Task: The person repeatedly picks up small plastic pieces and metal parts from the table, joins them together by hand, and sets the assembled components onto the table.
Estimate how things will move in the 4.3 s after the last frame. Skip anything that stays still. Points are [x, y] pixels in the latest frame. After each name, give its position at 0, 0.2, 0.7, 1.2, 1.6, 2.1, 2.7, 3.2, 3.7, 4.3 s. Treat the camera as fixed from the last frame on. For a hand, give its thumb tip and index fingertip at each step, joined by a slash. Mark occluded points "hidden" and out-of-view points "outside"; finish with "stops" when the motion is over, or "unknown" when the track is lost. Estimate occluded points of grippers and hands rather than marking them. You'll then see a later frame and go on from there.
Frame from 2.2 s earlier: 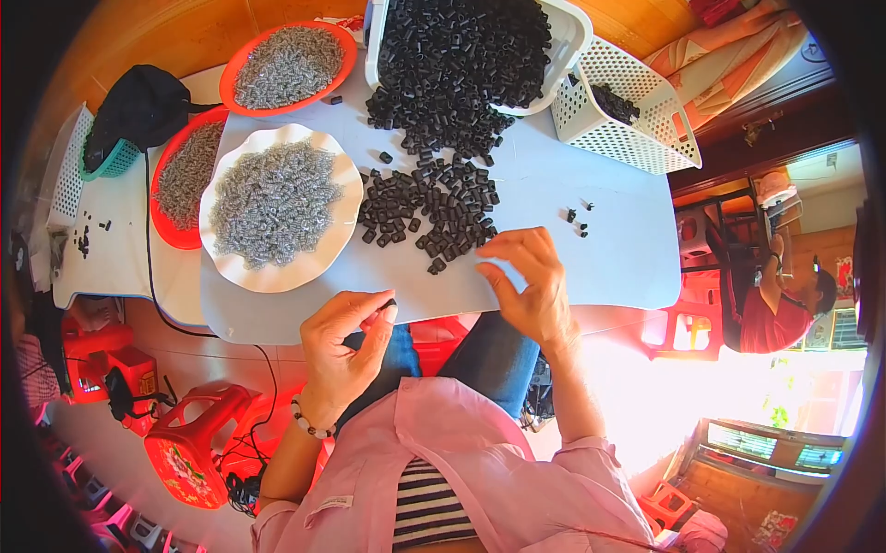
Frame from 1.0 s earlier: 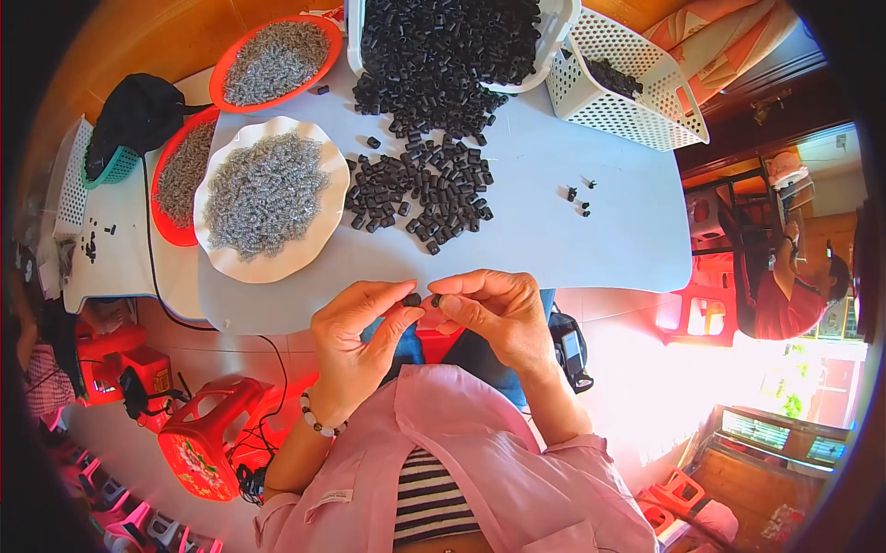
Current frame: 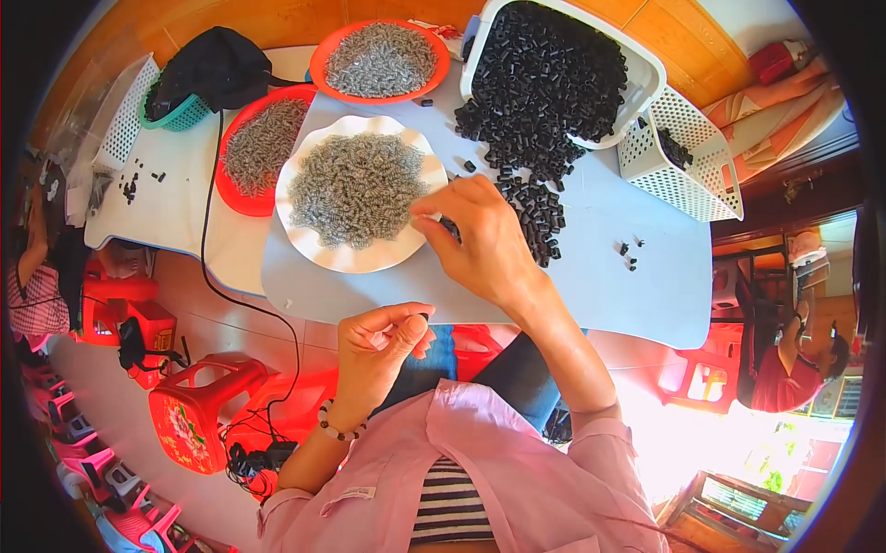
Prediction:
small black plastic piece: [424, 317] [421, 314] [415, 309] [377, 262] [384, 249] [408, 282] [443, 328] [467, 358] [443, 327] [464, 325]
small black plastic piece: [480, 278] [474, 270] [474, 270] [474, 270] [474, 270] [474, 270] [474, 270] [474, 270] [479, 288] [485, 312]
small metal spring: hidden hidden hidden [403, 186] [402, 228] [410, 275] hidden hidden hidden hidden
left hand: [422, 321]/[430, 306] [415, 314]/[421, 297] [413, 316]/[424, 298] [382, 272]/[384, 244] [390, 259]/[392, 233] [415, 292]/[418, 264] [419, 304]/[436, 292] [464, 360]/[479, 352] [446, 334]/[454, 319] [465, 332]/[473, 316]
right hand: [430, 224]/[426, 210] [421, 200]/[414, 184] [418, 203]/[407, 188] [411, 192]/[406, 185] [413, 229]/[401, 213] [430, 280]/[415, 266] [447, 312]/[422, 299] [481, 360]/[474, 343] [489, 286]/[478, 269] [493, 315]/[485, 301]

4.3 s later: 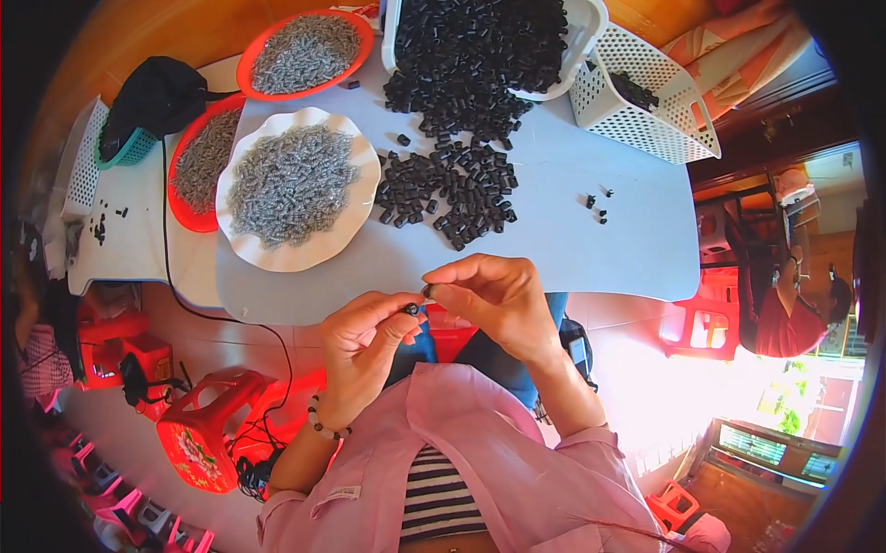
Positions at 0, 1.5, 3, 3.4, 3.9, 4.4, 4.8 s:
small black plastic piece: [411, 308] [431, 339] [452, 374] [445, 368] [431, 344] [444, 332] [419, 316]
small black plastic piece: [428, 292] [439, 338] [459, 373] [452, 368] [453, 351] [454, 335] [487, 408]
left hand: [414, 316]/[420, 297] [409, 343]/[434, 323] [431, 381]/[460, 348] [433, 373]/[452, 347] [434, 349]/[444, 335] [444, 342]/[456, 331] [423, 329]/[438, 308]
right hand: [441, 293]/[430, 280] [452, 340]/[451, 334] [461, 381]/[429, 346] [452, 373]/[428, 338] [449, 350]/[436, 334] [457, 335]/[452, 324] [555, 398]/[526, 398]

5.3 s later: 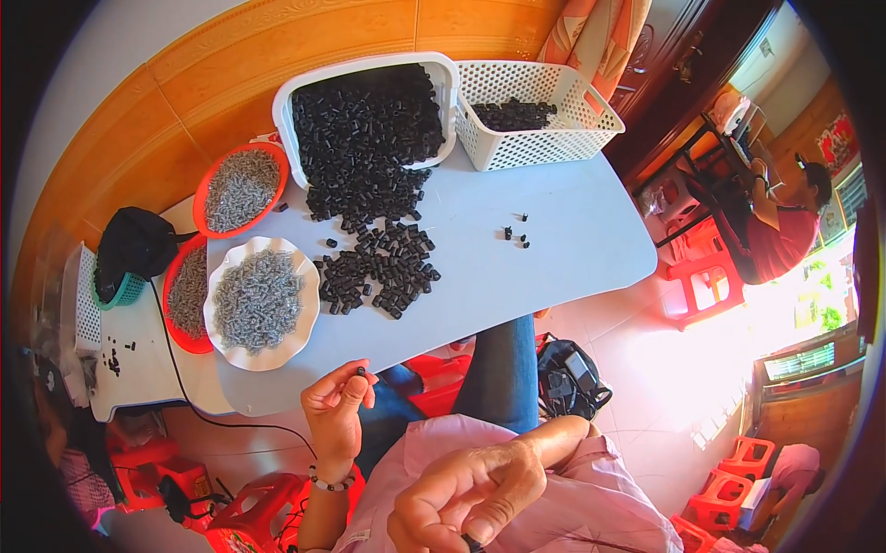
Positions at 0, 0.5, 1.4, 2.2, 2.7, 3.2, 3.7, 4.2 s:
small black plastic piece: [361, 371] [354, 371] [390, 371] [394, 381] [400, 381] [411, 390] [422, 400] [432, 406]
small black plastic piece: [472, 543] [434, 456] [402, 366] [404, 382] [407, 378] [416, 388] [426, 398] [437, 405]
left hand: [362, 378]/[363, 359] [354, 377]/[354, 359] [394, 381]/[389, 358] [401, 388]/[392, 367] [401, 389]/[398, 368] [394, 392]/[403, 376] [401, 411]/[414, 387] [409, 414]/[426, 392]
right hand: [459, 545]/outside [501, 501]/[474, 508] [413, 366]/[401, 356] [415, 380]/[401, 369] [415, 377]/[406, 369] [421, 389]/[421, 384] [435, 399]/[425, 388] [440, 408]/[405, 401]

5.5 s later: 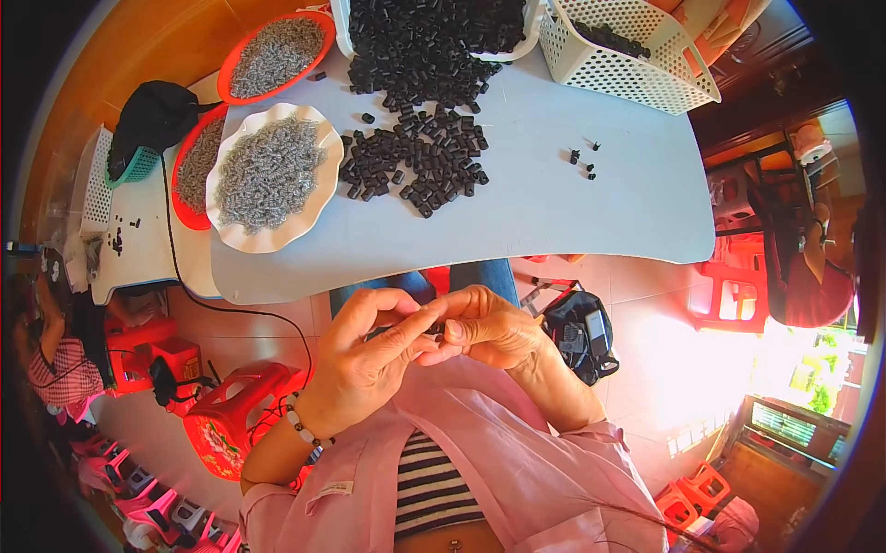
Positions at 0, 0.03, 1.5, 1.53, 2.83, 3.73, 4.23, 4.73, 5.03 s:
small black plastic piece: [435, 329] [435, 329] [436, 338] [436, 338] [440, 352] [431, 335] [428, 332] [425, 326] [415, 308]
small black plastic piece: [440, 329] [440, 329] [441, 339] [441, 340] hidden [436, 334] [433, 331] [430, 322] [420, 308]
left hand: [418, 339]/[439, 307] [418, 340]/[439, 307] [399, 344]/[432, 315] [398, 343]/[431, 315] [414, 356]/[445, 334] [406, 339]/[430, 315] [414, 338]/[429, 312] [410, 334]/[428, 304] [401, 317]/[413, 289]
right hand: [453, 326]/[415, 318] [453, 326]/[414, 319] [440, 341]/[413, 319] [440, 341]/[414, 317] [452, 353]/[414, 339] [446, 330]/[406, 318] [443, 324]/[415, 313] [439, 315]/[418, 314] [427, 309]/[426, 291]

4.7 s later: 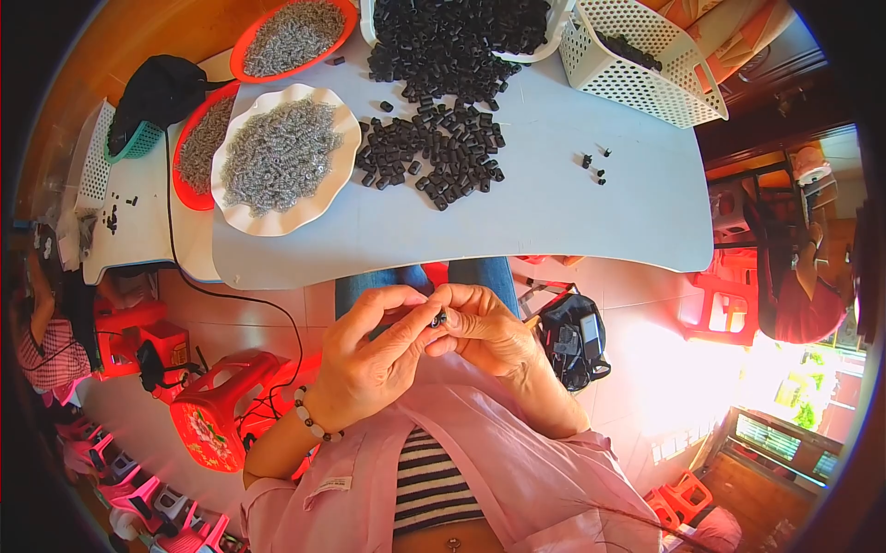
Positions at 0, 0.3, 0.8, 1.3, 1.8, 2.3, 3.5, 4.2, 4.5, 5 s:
small black plastic piece: [436, 321] [426, 302] [410, 273] [412, 265] [399, 272] [415, 293] [427, 305] [435, 331] [438, 341] [435, 351]
small black plastic piece: [442, 317] [430, 302] [425, 285] [420, 267] [424, 273] [429, 290] [435, 306] [440, 331] [443, 341] [439, 351]
left hand: [420, 328]/[443, 299] [410, 311]/[426, 283] [414, 283]/[420, 259] [410, 276]/[415, 252] [398, 283]/[408, 255] [411, 302]/[415, 275] [423, 312]/[430, 289] [409, 328]/[434, 313] [410, 340]/[438, 324] [406, 349]/[436, 332]
right hand: [449, 310]/[428, 309] [438, 304]/[437, 286] [430, 284]/[426, 269] [427, 278]/[431, 264] [438, 277]/[428, 261] [441, 294]/[433, 276] [448, 313]/[441, 298] [448, 333]/[446, 317] [442, 346]/[432, 317] [436, 357]/[413, 320]

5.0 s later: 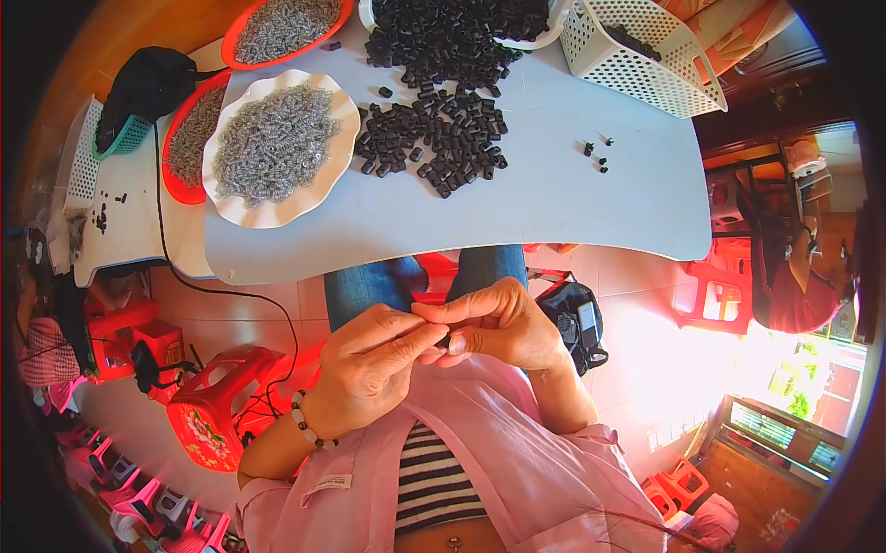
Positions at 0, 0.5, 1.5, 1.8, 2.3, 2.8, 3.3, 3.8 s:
small black plastic piece: hidden hidden [500, 163] [500, 163] [486, 170] [421, 250] [378, 240] [372, 237]
left hand: [411, 340]/[444, 322] [404, 337]/[429, 314] [416, 239]/[406, 248] [415, 241]/[405, 249] [415, 234]/[413, 230] [418, 262]/[418, 228] [377, 248]/[388, 231] [367, 244]/[380, 231]
right hand: [444, 347]/[418, 309] [434, 334]/[411, 307] [663, 20]/[673, 13] [516, 155]/[516, 136] [493, 180]/[488, 162] [437, 255]/[429, 234] [460, 99]/[458, 87] [454, 82]/[450, 75]

